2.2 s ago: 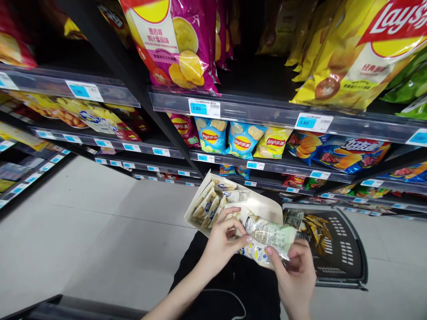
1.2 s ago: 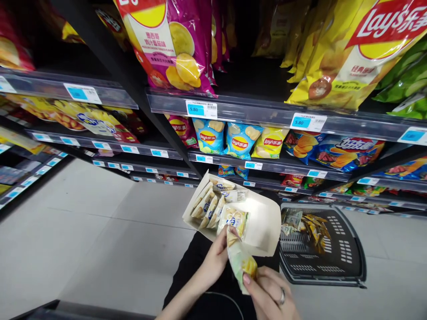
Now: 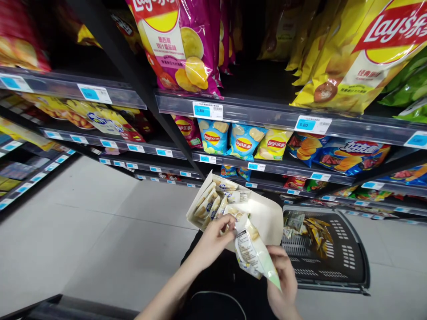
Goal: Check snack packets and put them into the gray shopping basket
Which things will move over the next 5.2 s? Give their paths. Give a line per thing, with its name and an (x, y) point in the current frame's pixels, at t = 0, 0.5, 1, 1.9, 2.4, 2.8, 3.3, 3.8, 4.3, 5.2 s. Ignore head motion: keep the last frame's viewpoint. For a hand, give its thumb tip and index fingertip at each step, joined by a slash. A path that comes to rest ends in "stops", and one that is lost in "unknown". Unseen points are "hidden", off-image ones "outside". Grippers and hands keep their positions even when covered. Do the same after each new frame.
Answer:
cream and green snack packet: (254, 252) (260, 241) (259, 237) (264, 252) (259, 247) (258, 238) (269, 241) (271, 255) (269, 257) (268, 249)
left hand: (236, 229)/(233, 234) (247, 245)/(243, 246) (241, 229)/(228, 235) (230, 226)/(242, 229) (236, 224)/(240, 227) (244, 229)/(228, 214) (244, 229)/(240, 229) (240, 242)/(244, 250) (240, 241)/(244, 249) (240, 230)/(247, 223)
right hand: (267, 264)/(266, 270) (273, 246)/(268, 236) (277, 244)/(277, 262) (300, 265)/(289, 252) (289, 258)/(285, 247) (286, 253)/(283, 246) (294, 257)/(302, 257) (299, 270)/(296, 273) (300, 272)/(298, 269) (296, 261)/(293, 251)

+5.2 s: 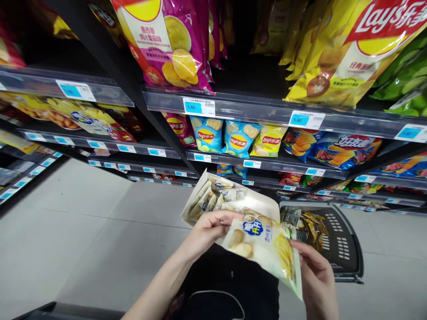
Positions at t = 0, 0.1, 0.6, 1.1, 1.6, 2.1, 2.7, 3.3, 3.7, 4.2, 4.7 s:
cream and green snack packet: (264, 246) (263, 245) (262, 233) (258, 239) (305, 232) (292, 211) (293, 211) (292, 216) stops
cream and green snack packet: (232, 213) (232, 213) (232, 213) (232, 213) (232, 213) (232, 213) (232, 213) (242, 211) (260, 223) (251, 238) (254, 244)
left hand: (235, 229)/(242, 221) (238, 230)/(241, 222) (239, 218)/(232, 231) (241, 228)/(234, 233) (238, 216)/(240, 212) (229, 218)/(236, 209) (235, 213)/(242, 203) (243, 213)/(248, 205) (254, 228)/(249, 203) (242, 242)/(246, 217) (242, 249)/(241, 235)
right hand: (291, 256)/(289, 246) (286, 254)/(286, 247) (283, 240)/(276, 237) (284, 249)/(276, 235) (315, 236)/(308, 237) (287, 211)/(291, 211) (281, 206)/(284, 206) (295, 216)/(291, 217) (280, 227)/(271, 222) (286, 248)/(274, 227) (266, 246)/(271, 249)

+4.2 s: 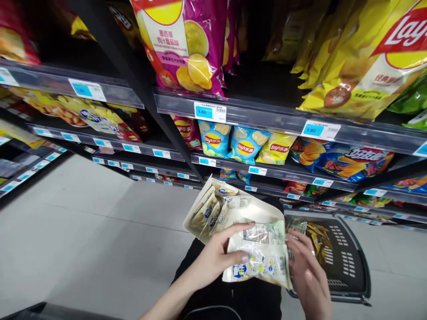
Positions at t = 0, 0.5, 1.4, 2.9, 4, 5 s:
cream and green snack packet: (259, 253) (261, 260) (262, 258) (268, 246) (268, 251) (274, 270)
left hand: (250, 258)/(254, 230) (249, 265)/(248, 250) (245, 254)/(240, 256) (244, 237)/(240, 231) (253, 247)/(242, 230) (241, 264)/(244, 270)
right hand: (298, 268)/(285, 243) (275, 263)/(280, 266) (279, 270)/(279, 276) (289, 262)/(291, 256) (289, 265)/(295, 251) (313, 294)/(303, 294)

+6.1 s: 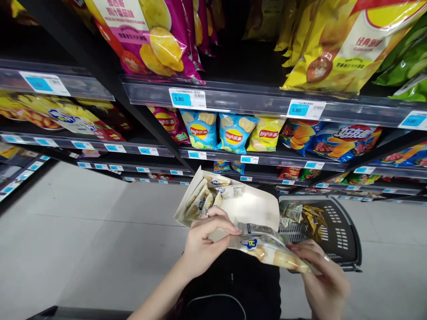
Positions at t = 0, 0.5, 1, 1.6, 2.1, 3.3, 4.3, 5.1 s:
cream and green snack packet: (268, 249) (263, 241) (262, 232) (260, 231) (263, 245) (306, 243) (297, 212) hidden
cream and green snack packet: (206, 204) (206, 204) (206, 204) (206, 204) (206, 204) (206, 204) (217, 208) (223, 204)
left hand: (236, 232)/(239, 235) (243, 229)/(237, 224) (241, 216)/(242, 222) (237, 216)/(236, 226) (238, 234)/(243, 238) (229, 230)/(232, 223) (212, 211)/(208, 212) (213, 207)/(214, 207)
right hand: (295, 258)/(293, 255) (287, 246)/(287, 244) (285, 233)/(281, 234) (282, 234)/(280, 234) (291, 251)/(284, 249) (327, 249)/(326, 250) (300, 212)/(304, 212) (299, 199)/(296, 200)

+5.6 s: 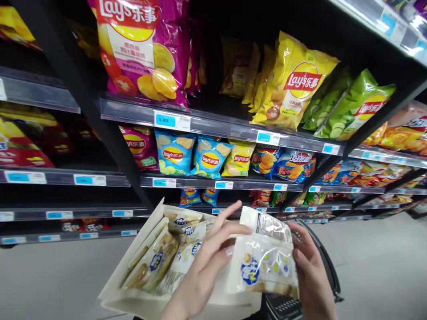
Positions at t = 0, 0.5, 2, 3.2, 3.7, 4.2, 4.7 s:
cream and green snack packet: (263, 253) (258, 247) (260, 272) (258, 255) (269, 262) (266, 265) (262, 258)
left hand: (239, 244)/(254, 241) (249, 255)/(248, 235) (256, 267)/(262, 272) (241, 237)/(239, 249) (237, 242)/(243, 249) (228, 244)/(242, 244) (247, 250)/(240, 230)
right hand: (299, 244)/(287, 224) (284, 263)/(293, 241) (284, 274)/(284, 285) (284, 260)/(282, 254) (290, 270)/(290, 273) (304, 282)/(301, 281) (289, 263)/(287, 247)

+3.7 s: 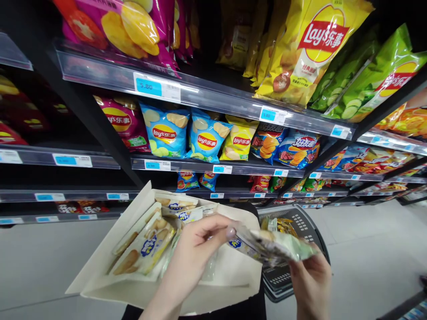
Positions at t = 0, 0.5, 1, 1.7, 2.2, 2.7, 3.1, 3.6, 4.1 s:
cream and green snack packet: (268, 246) (266, 249) (261, 242) (262, 245) (280, 253) (266, 256) (260, 246) (321, 227) (281, 229)
cream and green snack packet: (179, 251) (179, 251) (179, 251) (179, 251) (179, 251) (179, 251) (179, 251) (193, 248) (201, 247)
left hand: (235, 227)/(241, 234) (225, 229)/(241, 229) (246, 235)/(238, 214) (246, 231)/(228, 257) (239, 237)/(250, 246) (249, 253)/(249, 243) (248, 234)/(239, 210) (225, 234)/(225, 217) (202, 259)/(208, 240)
right hand: (290, 254)/(290, 256) (305, 265)/(305, 267) (290, 248)/(288, 230) (285, 249)/(275, 243) (290, 263)/(287, 258) (306, 274)/(304, 264) (282, 255)/(274, 245) (336, 239)/(334, 245) (286, 233)/(289, 233)

